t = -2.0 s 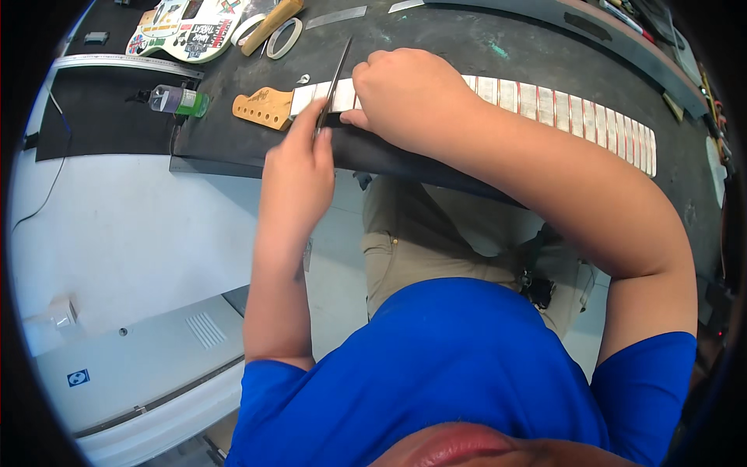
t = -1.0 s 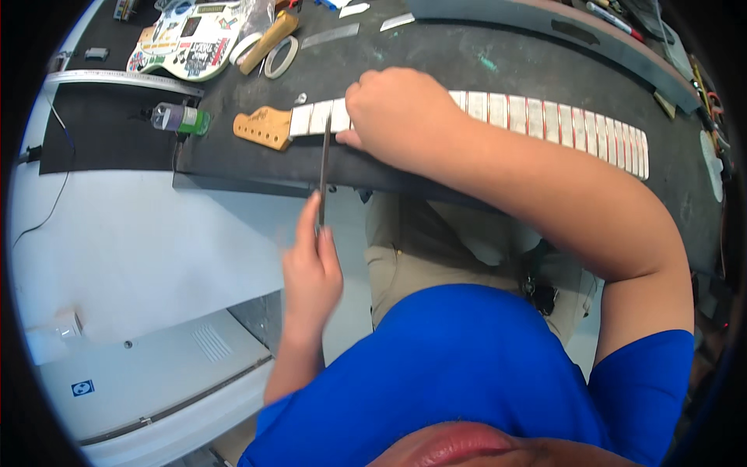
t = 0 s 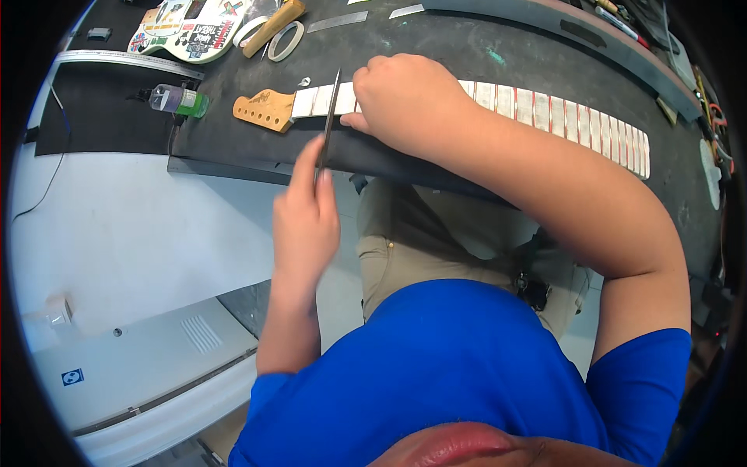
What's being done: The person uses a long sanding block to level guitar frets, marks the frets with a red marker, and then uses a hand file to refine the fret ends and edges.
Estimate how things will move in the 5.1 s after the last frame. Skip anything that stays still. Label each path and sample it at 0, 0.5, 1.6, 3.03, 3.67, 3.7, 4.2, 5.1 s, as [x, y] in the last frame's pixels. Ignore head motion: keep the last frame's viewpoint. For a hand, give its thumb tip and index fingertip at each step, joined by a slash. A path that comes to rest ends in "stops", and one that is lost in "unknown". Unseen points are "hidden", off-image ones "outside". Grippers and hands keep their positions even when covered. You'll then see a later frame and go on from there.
slim metal hand file: [329, 124] [332, 94] [325, 156] [334, 106] [318, 138] [317, 150] [337, 82] [335, 86]
left hand: [323, 175]/[321, 138] [326, 144]/[324, 112] [319, 210]/[316, 176] [331, 148]/[325, 122] [316, 186]/[312, 154] [314, 201]/[310, 168] [327, 142]/[324, 109] [329, 143]/[324, 109]

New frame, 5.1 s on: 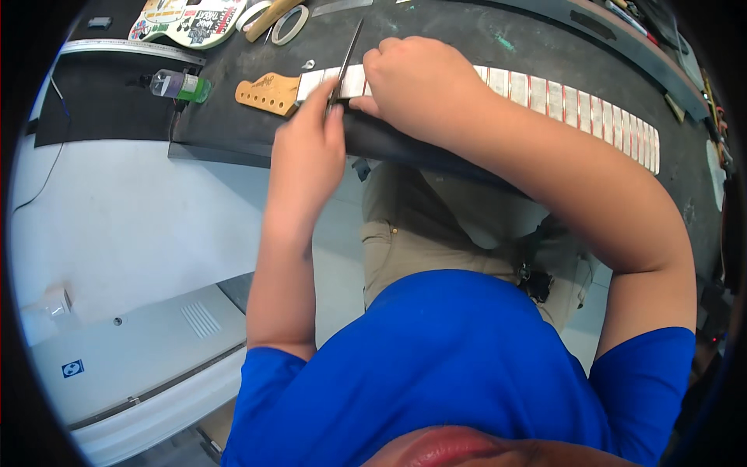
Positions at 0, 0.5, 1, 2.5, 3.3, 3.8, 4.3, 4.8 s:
slim metal hand file: [343, 69] [346, 86] [340, 112] [339, 128] [324, 116] [347, 89] [336, 135] [337, 137]
left hand: [336, 126]/[331, 91] [336, 141]/[332, 111] [335, 165]/[329, 129] [335, 190]/[334, 153] [317, 177]/[321, 141] [337, 148]/[339, 116] [334, 185]/[334, 156] [332, 189]/[331, 156]
right hand: [368, 102]/[392, 78] [366, 105]/[391, 80] [369, 107]/[392, 81] [367, 97]/[404, 73] stops

